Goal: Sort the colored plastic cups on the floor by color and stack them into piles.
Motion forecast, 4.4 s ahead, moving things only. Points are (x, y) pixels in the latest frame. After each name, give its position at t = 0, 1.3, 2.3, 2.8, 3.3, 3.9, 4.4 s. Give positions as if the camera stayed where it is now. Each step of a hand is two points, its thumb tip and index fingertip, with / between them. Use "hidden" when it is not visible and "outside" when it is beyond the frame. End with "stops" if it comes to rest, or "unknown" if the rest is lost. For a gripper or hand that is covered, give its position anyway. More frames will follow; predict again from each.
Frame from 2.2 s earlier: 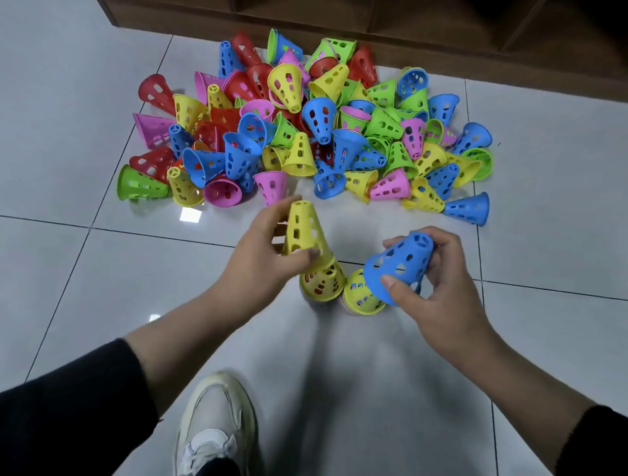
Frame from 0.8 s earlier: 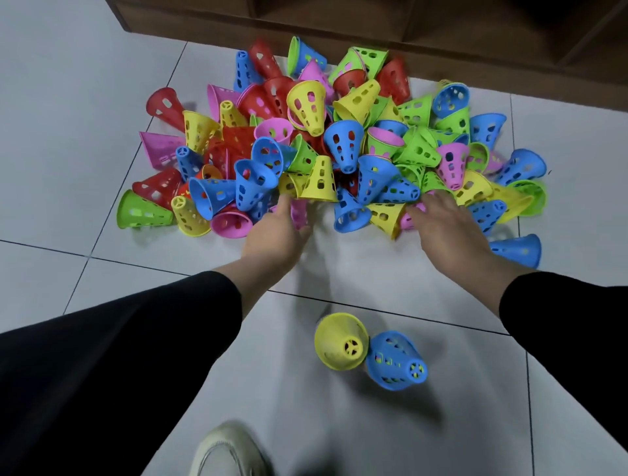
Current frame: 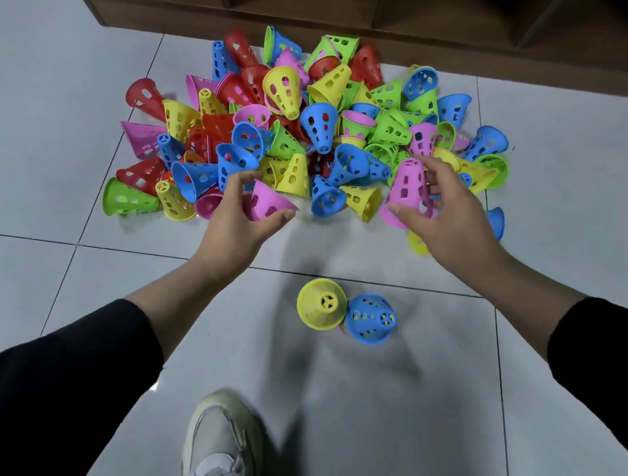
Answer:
pink plastic cup: (269, 202) (322, 305) (322, 305) (322, 305) hidden hidden hidden
pink plastic cup: (408, 192) (371, 321) (371, 321) (371, 321) hidden hidden hidden
blue plastic cup: (327, 198) (327, 198) (341, 201) (290, 263) (331, 304) (323, 308) (323, 308)
yellow plastic cup: (419, 242) (419, 242) (435, 229) (459, 305) (372, 321) stops
yellow plastic cup: (294, 177) (294, 177) (294, 177) (294, 177) (294, 177) (298, 173) (311, 204)
yellow plastic cup: (362, 200) (362, 200) (362, 200) (362, 200) (362, 200) (362, 200) (367, 216)
left hand: (297, 209)/(267, 177) (300, 219)/(331, 197) (336, 219)/(325, 203) (313, 299)/(320, 227) (338, 333)/(353, 281) (304, 188)/(295, 161) (309, 208)/(300, 184)
right hand: (392, 207)/(413, 157) (432, 246)/(438, 206) (414, 239)/(439, 201) (443, 324)/(440, 262) (361, 341)/(371, 302) (364, 216)/(370, 187) (367, 231)/(380, 200)

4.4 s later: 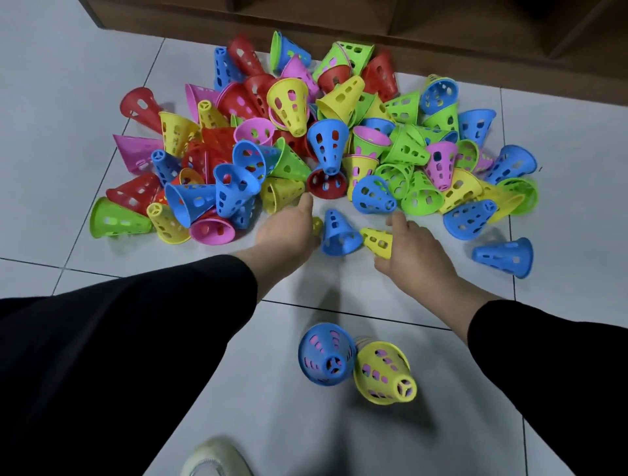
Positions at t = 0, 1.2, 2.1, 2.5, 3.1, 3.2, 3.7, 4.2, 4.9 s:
yellow plastic cup: (316, 227) (334, 347) (327, 354) stops
yellow plastic cup: (378, 242) (384, 377) stops
blue plastic cup: (234, 188) (234, 188) (235, 187) (271, 219) (326, 279) (318, 278) (318, 278) (318, 278) hidden
blue plastic cup: (339, 235) (339, 235) (346, 219) (363, 231) (375, 275) (370, 279) (370, 279) (370, 279) hidden
yellow plastic cup: (281, 194) (281, 194) (281, 194) (281, 194) (281, 194) (281, 194) (309, 215) (287, 213) (317, 281)
blue plastic cup: (374, 195) (374, 195) (374, 195) (374, 195) (374, 195) (374, 195) (362, 196) (357, 209) (371, 284)
left hand: (314, 234)/(305, 206) (341, 385)/(344, 347) (245, 203)/(231, 188) (292, 236)/(260, 221) (324, 290)/(333, 260) (339, 267)/(324, 245) (311, 232)/(289, 210) (306, 229)/(283, 216) (326, 295)/(319, 255)
right hand: (377, 260)/(392, 226) (386, 410)/(402, 366) (338, 233)/(353, 205) (354, 246)/(365, 214) (360, 290)/(384, 255) (366, 277)/(389, 243) (377, 220)/(369, 184) (365, 218)/(366, 190) (383, 277)/(397, 251)

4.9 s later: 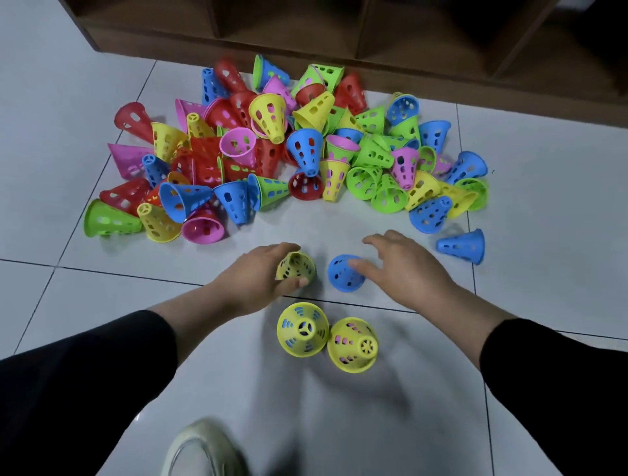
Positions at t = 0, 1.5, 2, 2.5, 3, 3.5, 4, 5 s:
blue plastic cup: (430, 214) (410, 200) (303, 236) (299, 271) (299, 271) (299, 271) (299, 271) hidden
blue plastic cup: (463, 245) (463, 237) (377, 248) (349, 272) (349, 272) (349, 272) hidden hidden
blue plastic cup: hidden (415, 225) (415, 225) (415, 225) (410, 227) (393, 221) (350, 269) (345, 271)
blue plastic cup: (234, 200) (234, 200) (234, 200) (234, 200) (239, 201) (249, 212) (290, 253) (305, 274)
left hand: (303, 279)/(297, 246) (417, 199)/(412, 179) (304, 246)/(310, 212) (298, 235)/(285, 215) (240, 193)/(218, 188) (259, 192)/(236, 193) (293, 265)/(297, 216) (206, 209)/(177, 216)
right hand: (352, 261)/(366, 241) (461, 245)/(474, 230) (372, 266)/(392, 239) (384, 242)/(399, 219) (406, 232)/(423, 209) (392, 222)/(405, 211) (350, 270)/(352, 245) (286, 210)/(263, 169)

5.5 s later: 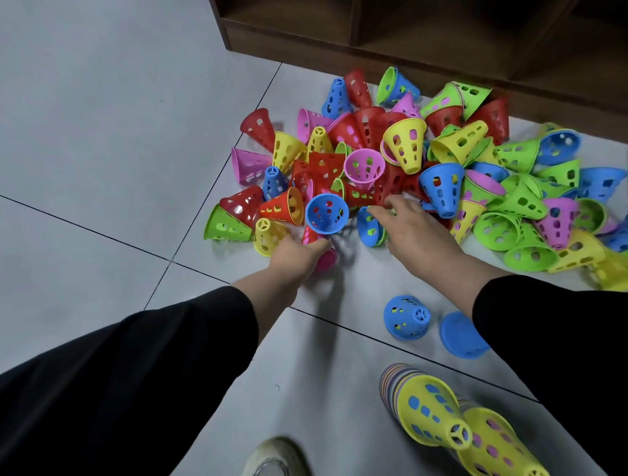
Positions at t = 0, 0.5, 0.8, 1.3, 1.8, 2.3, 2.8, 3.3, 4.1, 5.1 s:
red cup with pink cup nested inside: (320, 252) (341, 293) (365, 273) (423, 306) (409, 324) (400, 320) (400, 320) (400, 320) hidden hidden
green cup with blue cup nested inside: (372, 227) (381, 226) (459, 223) (508, 349) (465, 343) (468, 340) (468, 340) (468, 340) hidden hidden
blue plastic cup: (327, 213) (327, 213) (327, 213) (327, 213) (327, 213) (327, 213) (340, 232) (370, 265) (400, 321) (400, 321)
blue plastic cup: (443, 188) (443, 188) (443, 188) (443, 188) (443, 188) (443, 188) (444, 188) (468, 187) (462, 340) (462, 340)
yellow cup with pink cup nested inside: (467, 218) (467, 218) (467, 218) (467, 218) (467, 218) (467, 218) (467, 218) (467, 218) (467, 218) (454, 229)
left hand: (328, 240)/(315, 247) (343, 280)/(342, 294) (370, 282)/(369, 282) (432, 341)/(426, 289) (421, 346)/(409, 292) (333, 235)/(319, 206) (347, 236)/(329, 232) (385, 282)/(371, 222) (410, 302)/(399, 267) (417, 214)/(424, 201)
right hand: (404, 242)/(374, 208) (388, 248)/(396, 234) (450, 237)/(475, 235) (508, 369)/(504, 327) (467, 351)/(467, 317) (464, 255)/(481, 230) (427, 209)/(464, 185) (472, 197)/(490, 179) (475, 294)/(480, 279) (461, 223)/(471, 209)

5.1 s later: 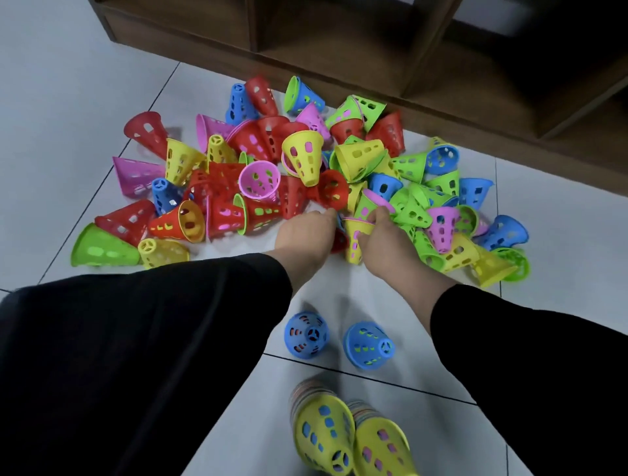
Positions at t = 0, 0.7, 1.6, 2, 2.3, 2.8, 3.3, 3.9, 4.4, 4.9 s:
blue cup with red cup nested inside: (338, 236) (294, 237) (282, 327) (324, 337) (318, 336) (311, 334) (311, 334) (311, 334) (311, 334) hidden
yellow cup with pink cup nested inside: (357, 238) (349, 243) (423, 357) (373, 346) (368, 350) (368, 348) (368, 348) (368, 348) (368, 348) hidden
green cup with pink cup nested inside: (374, 205) (374, 205) (374, 205) (374, 205) (374, 205) (355, 236) (344, 246) (379, 274) (399, 360) (371, 350)
red cup with green cup nested inside: (256, 213) (256, 213) (256, 213) (256, 213) (256, 213) (256, 213) (259, 216) (255, 257) (297, 335) (318, 339)
left hand: (318, 226)/(327, 212) (277, 221)/(284, 224) (295, 366)/(279, 315) (310, 346)/(345, 300) (322, 359)/(328, 309) (236, 246)/(222, 228) (257, 225)/(257, 233) (239, 233)/(249, 243) (299, 375)/(306, 308) (329, 344)/(344, 293)
right hand: (361, 233)/(370, 219) (343, 267)/(361, 268) (397, 365)/(409, 330) (376, 359)/(377, 296) (364, 345)/(373, 316) (343, 242)/(380, 213) (334, 234)/(361, 234) (365, 256)/(387, 253) (388, 385)/(387, 316) (368, 357)/(374, 318)

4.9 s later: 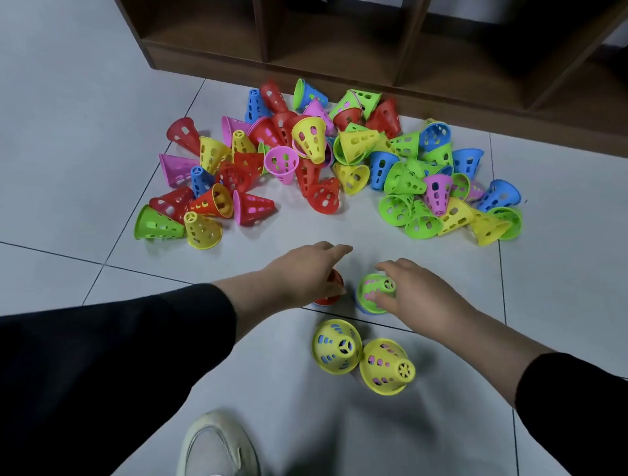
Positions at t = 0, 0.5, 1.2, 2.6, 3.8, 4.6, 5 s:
red cup with pink cup nested inside: (253, 208) (260, 197) (267, 213) (327, 290) (327, 290) (327, 290) hidden
red plastic cup: (325, 195) (325, 195) (324, 205) (369, 297) (369, 297) (369, 297) hidden
yellow plastic cup: (201, 231) (201, 231) (201, 231) (201, 231) (205, 234) (326, 273) (321, 286)
red cup with yellow cup nested inside: (213, 201) (213, 201) (213, 201) (213, 201) (229, 196) (392, 285) (374, 294)
left hand: (338, 283)/(348, 244) (254, 214)/(257, 188) (254, 216)/(257, 201) (189, 251)/(177, 230) (207, 237)/(198, 215) (328, 284)/(325, 243) (312, 274)/(303, 244)
right hand: (371, 292)/(376, 264) (340, 203)/(349, 213) (318, 196)/(326, 201) (270, 242)/(278, 228) (238, 183)/(242, 195) (391, 312)/(390, 273) (368, 296)/(372, 258)

